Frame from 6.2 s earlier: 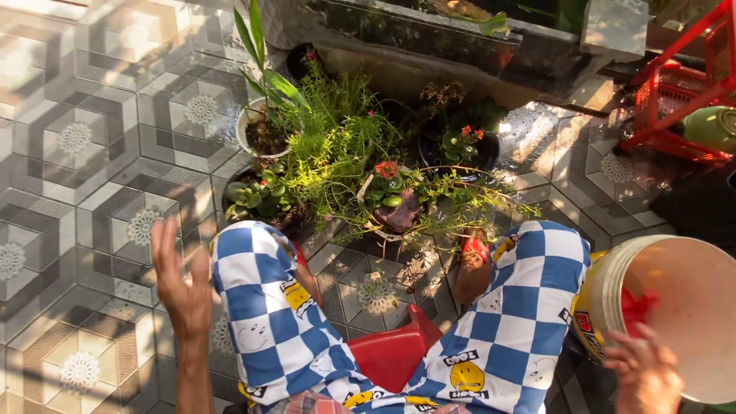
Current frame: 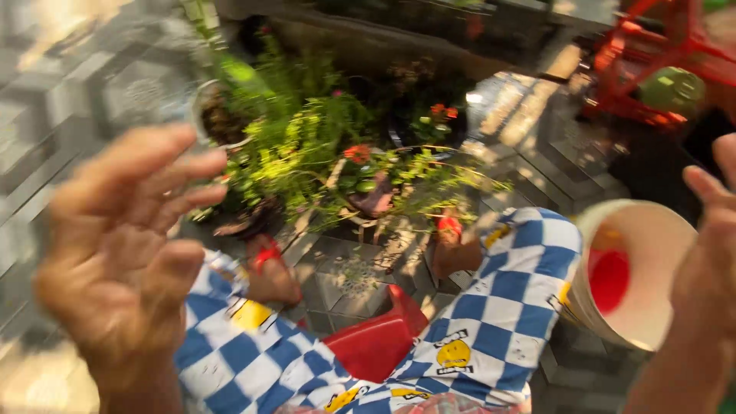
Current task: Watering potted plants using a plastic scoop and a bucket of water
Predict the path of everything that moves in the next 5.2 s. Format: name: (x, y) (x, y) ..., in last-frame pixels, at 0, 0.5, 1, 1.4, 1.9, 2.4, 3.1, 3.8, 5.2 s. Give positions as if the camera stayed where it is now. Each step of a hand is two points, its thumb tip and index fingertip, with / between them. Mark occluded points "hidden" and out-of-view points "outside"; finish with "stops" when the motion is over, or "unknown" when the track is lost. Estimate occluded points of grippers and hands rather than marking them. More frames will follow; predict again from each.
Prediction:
red plastic scoop: (608, 276) (608, 276) (613, 279) (603, 269) (610, 267) (695, 158) (376, 59) (354, 57) (340, 47)
left hand: (193, 244)/(153, 145) (307, 171)/(307, 159) (323, 175)/(325, 166) (327, 173)/(330, 164) (331, 171)/(333, 160) (335, 159)/(338, 149) (314, 125)/(305, 112) (316, 130)/(316, 113) (305, 113)/(310, 96)
right hand: (728, 217)/outside (612, 302)/(609, 299) (579, 235)/(566, 240) (589, 282)/(592, 286) (601, 293)/(602, 301) (688, 262)/(688, 257) (403, 139)/(408, 126) (395, 151)/(406, 134) (387, 141)/(396, 125)

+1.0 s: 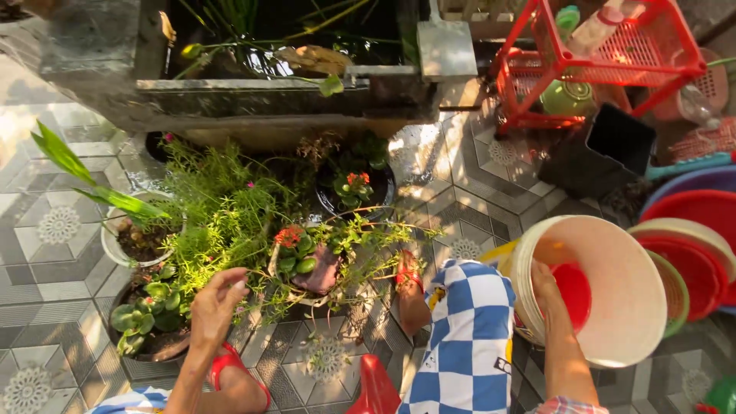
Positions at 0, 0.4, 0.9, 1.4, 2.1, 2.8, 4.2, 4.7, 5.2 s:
red plastic scoop: (570, 294) (561, 283) (564, 283) (582, 192) (256, 171) (235, 173) (213, 172) (197, 173) (224, 170)
left hand: (244, 284)/(246, 272) (247, 282)/(251, 269) (247, 282)/(250, 267) (249, 268)/(252, 256) (223, 236)/(214, 221) (232, 234)/(230, 215) (210, 226)/(213, 207) (273, 234)/(274, 218) (253, 252)/(244, 237)
right hand: (528, 256)/(519, 262) (554, 297)/(559, 300) (566, 309)/(571, 317) (615, 287)/(614, 281) (309, 235)/(314, 218) (307, 247)/(314, 226) (292, 244)/(298, 223) (256, 257)/(256, 246) (288, 213)/(282, 201)

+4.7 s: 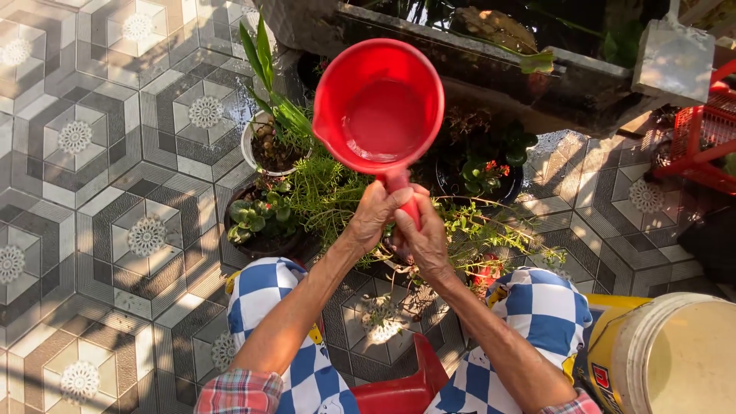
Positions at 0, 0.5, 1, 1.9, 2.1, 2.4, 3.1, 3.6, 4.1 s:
red plastic scoop: (379, 109) (396, 115) (417, 132) (418, 133) (425, 131) (425, 130) (412, 122) (431, 133) (423, 130)
left hand: (415, 193)/(413, 177) (387, 202)/(381, 184) (389, 217)/(387, 198) (386, 216)/(383, 196) (389, 216)/(388, 197) (388, 215)/(387, 196) (395, 208)/(391, 196) (398, 216)/(395, 198) (390, 215)/(389, 197)
right hand: (398, 209)/(397, 198) (427, 177)/(422, 164) (434, 182)/(428, 175) (435, 186)/(429, 176) (433, 187)/(428, 178) (437, 187)/(433, 180) (549, 178)/(522, 155) (461, 185)/(455, 167) (436, 187)/(429, 176)

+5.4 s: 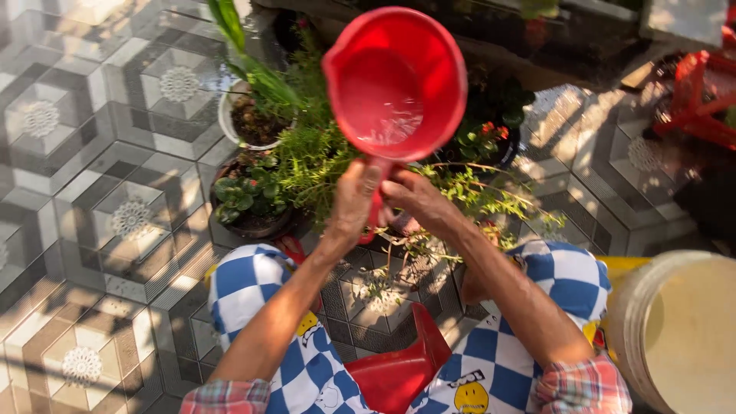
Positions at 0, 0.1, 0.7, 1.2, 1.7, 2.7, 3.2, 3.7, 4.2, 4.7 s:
red plastic scoop: (394, 87) (410, 91) (418, 60) (346, 90) (364, 78) (405, 102) (353, 99) (337, 89) (315, 86) (264, 102)
left hand: (374, 169)/(383, 170) (381, 168)/(395, 178) (332, 144)/(334, 132) (309, 142)/(312, 126) (302, 138)/(300, 114) (320, 184)/(320, 163) (320, 140)/(321, 128) (305, 143)/(309, 126) (260, 141)/(259, 126) (229, 159)/(222, 140)
right hand: (383, 187)/(373, 180) (383, 188)/(377, 186) (416, 146)/(416, 149) (375, 182)/(378, 166) (387, 175)/(384, 165) (423, 193)/(421, 182) (387, 193)/(387, 168) (374, 181)/(374, 158) (351, 181)/(346, 149) (316, 191)/(308, 159)

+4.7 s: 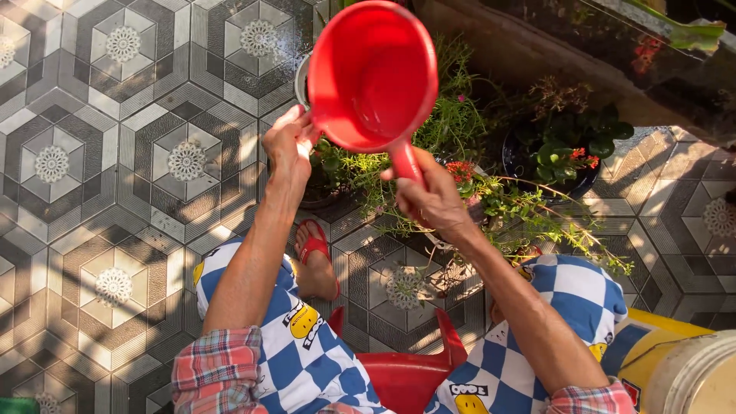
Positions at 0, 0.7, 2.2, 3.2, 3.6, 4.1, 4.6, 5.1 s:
red plastic scoop: (373, 78) (511, 62) outside outside outside (500, 117) (462, 95) (473, 86)
left hand: (304, 125)/(300, 105) (360, 126)/(356, 110) (387, 153)/(387, 138) (392, 149)/(395, 135) (400, 145)/(403, 131) (406, 143)/(410, 130) (424, 131)/(405, 110) (419, 129)/(400, 90)
right hand: (400, 181)/(398, 146) (499, 170)/(504, 144) outside outside outside (537, 207)/(542, 190) (501, 188)/(501, 169) (502, 191)/(497, 176)

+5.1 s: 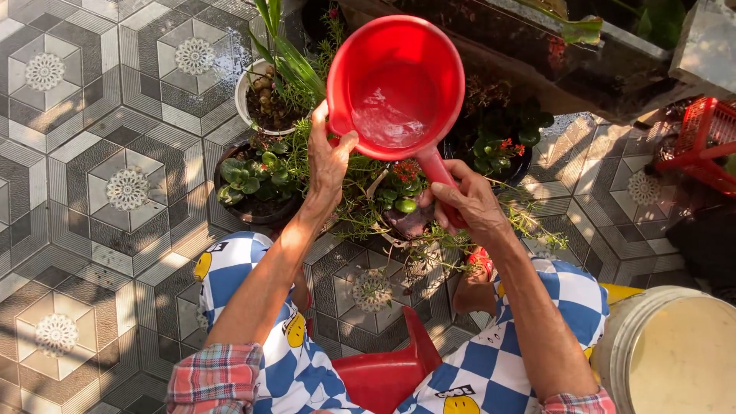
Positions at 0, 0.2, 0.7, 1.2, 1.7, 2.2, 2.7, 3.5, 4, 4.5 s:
red plastic scoop: (396, 90) (397, 89) (400, 90) (407, 85) (407, 90) (418, 83) (413, 83) (421, 84) (420, 84) (409, 85)
left hand: (354, 134)/(331, 98) (351, 133)/(331, 97) (355, 131)/(334, 95) (350, 132)/(354, 108) (349, 137)/(355, 120) (353, 127)/(359, 114) (363, 135)/(368, 116) (358, 126)/(359, 120) (354, 136)/(356, 131) (356, 134)/(361, 119)
right hand: (433, 185)/(428, 171) (435, 186)/(427, 165) (434, 186)/(430, 161) (434, 190)/(437, 160) (427, 196)/(439, 167) (439, 189)/(451, 161) (433, 195)/(444, 166) (441, 188)/(452, 160) (438, 187)/(450, 160) (432, 193)/(443, 165)

